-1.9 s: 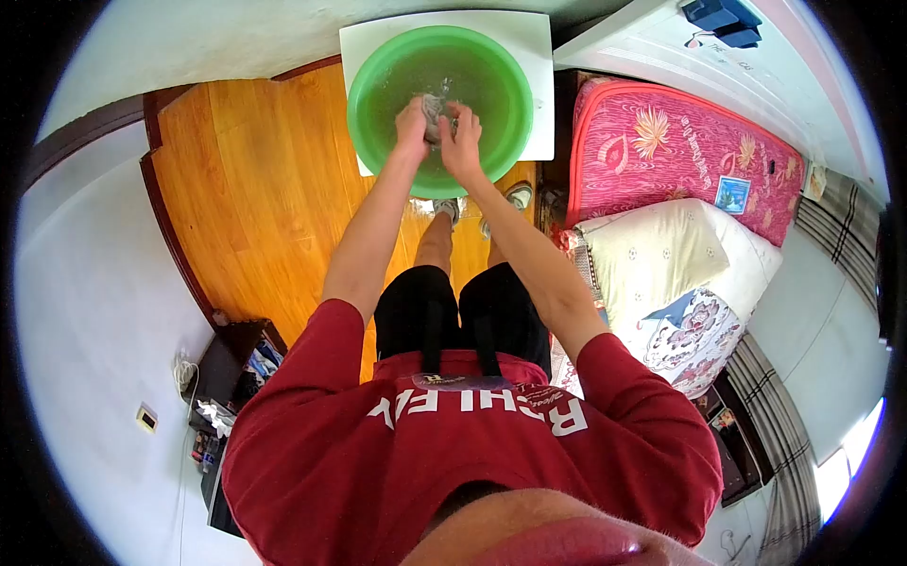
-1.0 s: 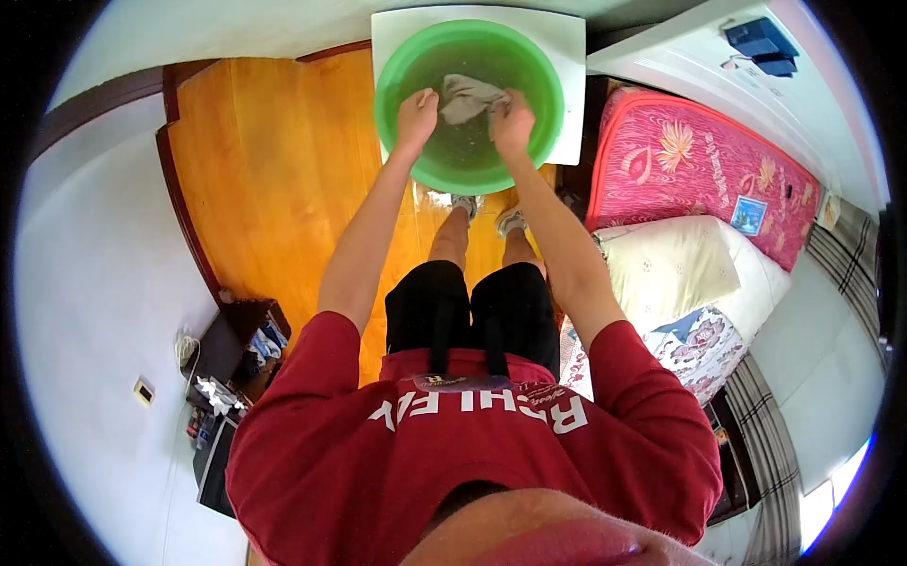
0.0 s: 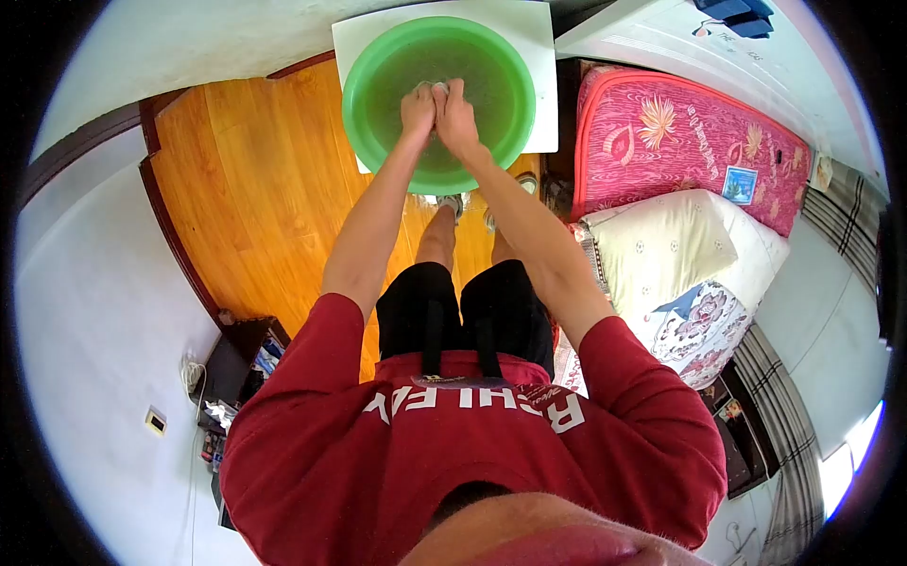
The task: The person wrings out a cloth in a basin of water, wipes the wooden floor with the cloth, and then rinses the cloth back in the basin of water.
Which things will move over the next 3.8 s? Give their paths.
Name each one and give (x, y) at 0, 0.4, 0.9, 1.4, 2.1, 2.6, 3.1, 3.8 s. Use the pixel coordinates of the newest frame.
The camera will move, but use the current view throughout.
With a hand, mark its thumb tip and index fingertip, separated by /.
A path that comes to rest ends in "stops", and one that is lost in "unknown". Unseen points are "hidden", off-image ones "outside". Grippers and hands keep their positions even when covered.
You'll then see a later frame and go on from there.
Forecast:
light grey cloth: (439, 89) (432, 96) (426, 111) (429, 90) (419, 105) (435, 102) (439, 90) (433, 112)
left hand: (428, 83)/(436, 93) (415, 91)/(410, 99) (410, 99)/(413, 104) (417, 82)/(432, 95) (413, 101)/(409, 102) (421, 89)/(430, 98) (436, 84)/(435, 94) (415, 97)/(424, 106)
right hand: (437, 88)/(445, 87) (455, 98)/(456, 89) (446, 110)/(436, 96) (427, 98)/(436, 96) (457, 118)/(444, 105) (434, 98)/(444, 91) (433, 107)/(443, 99) (432, 118)/(431, 102)

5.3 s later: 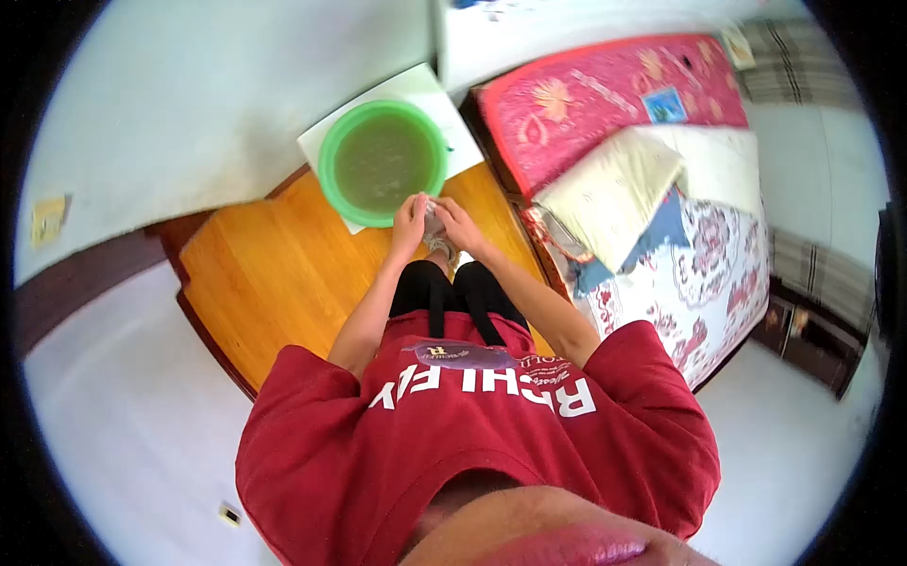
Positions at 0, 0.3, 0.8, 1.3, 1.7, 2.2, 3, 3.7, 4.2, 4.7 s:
light grey cloth: (432, 218) (498, 274) (560, 377) (594, 426) (591, 458) (579, 485) (611, 501) (625, 498) (645, 487) (671, 470)
left hand: (419, 197)/(428, 202) (502, 260)/(504, 260) (564, 367)/(559, 361) (605, 419)/(604, 415) (602, 460)/(600, 456) (589, 489)/(587, 484) (615, 504)/(614, 500) (629, 499)/(627, 495) (650, 487)/(647, 484) (676, 469)/(672, 467)
right hand: (437, 206)/(433, 206) (500, 275)/(503, 270) (565, 389)/(569, 383) (592, 435)/(588, 437) (586, 463)/(584, 463) (574, 485)/(570, 482) outside outside (665, 558)/(669, 555) (697, 539)/(700, 535)

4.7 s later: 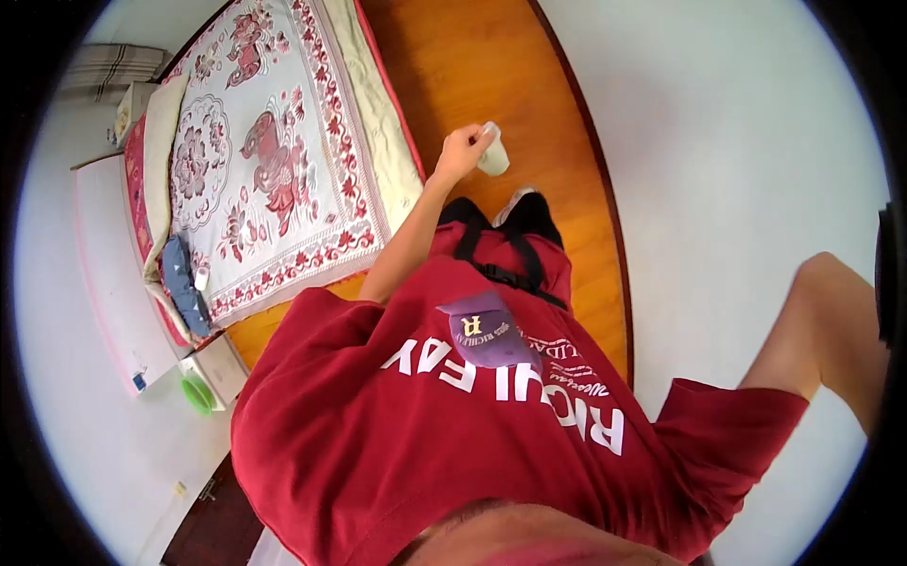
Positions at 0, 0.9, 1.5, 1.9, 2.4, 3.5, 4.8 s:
light grey cloth: (493, 150) (451, 13) outside outside outside outside outside
left hand: (493, 135)/(485, 147) (442, 0)/(443, 12) outside outside outside outside outside

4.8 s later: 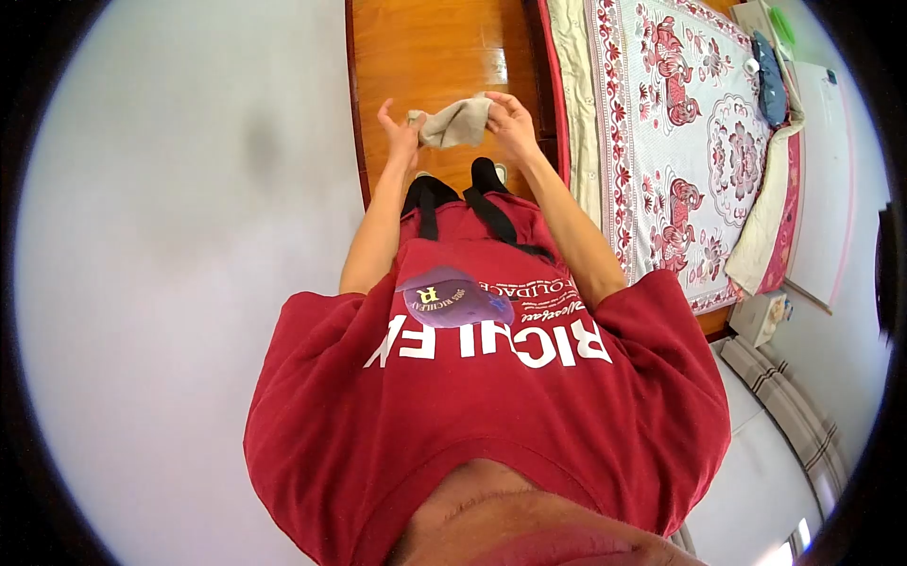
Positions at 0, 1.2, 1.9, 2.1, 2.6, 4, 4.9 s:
light grey cloth: (453, 123) (454, 94) (433, 104) (421, 99) (432, 111) (478, 95) (516, 86)
left hand: (425, 114)/(391, 103) (425, 109)/(413, 113) (413, 93)/(421, 88) (399, 95)/(410, 84) (402, 88)/(428, 88) (475, 104)/(471, 89) (513, 96)/(515, 86)
right hand: (490, 104)/(487, 94) (486, 89)/(486, 80) (454, 147)/(449, 124) (457, 115)/(451, 108) (468, 99)/(471, 93) (489, 105)/(488, 92) (513, 91)/(519, 83)

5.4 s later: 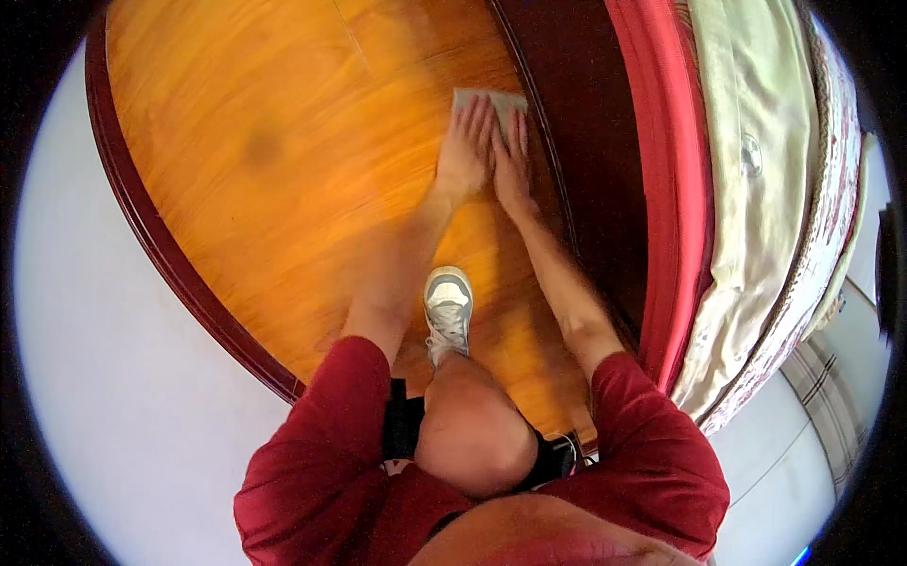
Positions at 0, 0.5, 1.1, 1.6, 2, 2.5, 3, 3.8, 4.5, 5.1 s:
light grey cloth: (490, 115) (363, 185) (258, 278) (235, 303) (250, 309) (298, 250) (306, 261) (262, 291) (373, 217) (492, 166)
left hand: (492, 142)/(489, 105) (374, 208)/(357, 179) (273, 290)/(248, 274) (255, 313)/(230, 307) (270, 315)/(243, 307) (320, 277)/(294, 252) (319, 276)/(293, 250) (279, 292)/(256, 279) (381, 232)/(367, 205) (492, 186)/(484, 153)
right hand: (492, 144)/(505, 116) (386, 207)/(364, 185) (283, 287)/(262, 277) (260, 310)/(238, 303) (275, 319)/(256, 312) (231, 345)/(233, 349) (209, 553)/(206, 564) (294, 300)/(278, 290) (393, 251)/(380, 225) (494, 199)/(487, 172)

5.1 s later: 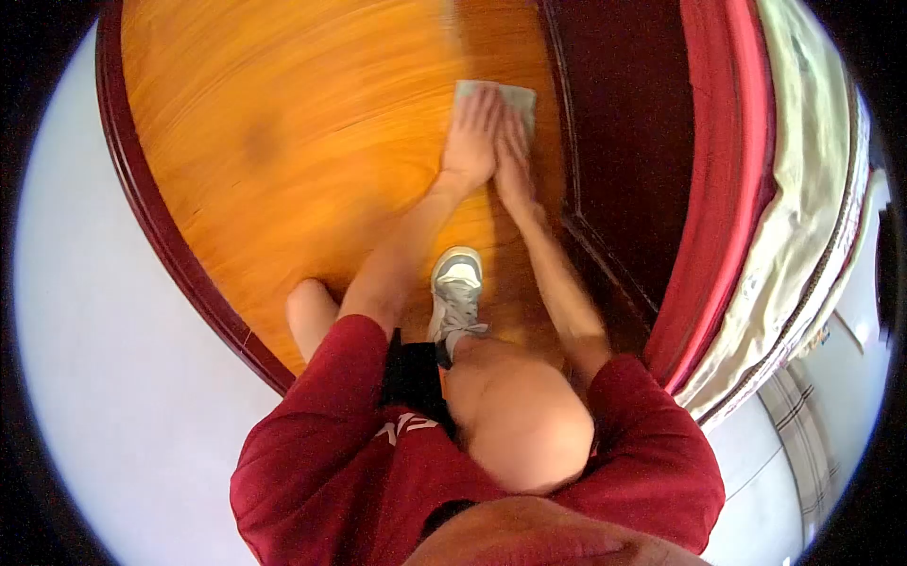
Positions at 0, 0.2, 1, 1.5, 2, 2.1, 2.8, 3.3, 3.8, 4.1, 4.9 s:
light grey cloth: (496, 110) (524, 111) (502, 146) (335, 205) (224, 264) (224, 260) (243, 261) (243, 275) (251, 275) (251, 258) (159, 167)
left hand: (492, 132)/(489, 95) (520, 135)/(530, 101) (501, 171)/(503, 136) (345, 225)/(329, 195) (238, 269)/(213, 253) (240, 267)/(213, 252) (259, 274)/(234, 254) (262, 282)/(235, 265) (269, 284)/(250, 262) (266, 273)/(254, 243) (168, 191)/(158, 152)
right hand: (492, 146)/(489, 115) (522, 141)/(526, 112) (500, 176)/(503, 148) (363, 231)/(340, 214) (246, 274)/(230, 266) (249, 274)/(232, 264) (267, 264)/(260, 254) (273, 289)/(260, 276) (275, 295)/(263, 277) (273, 287)/(258, 267) (167, 192)/(159, 169)

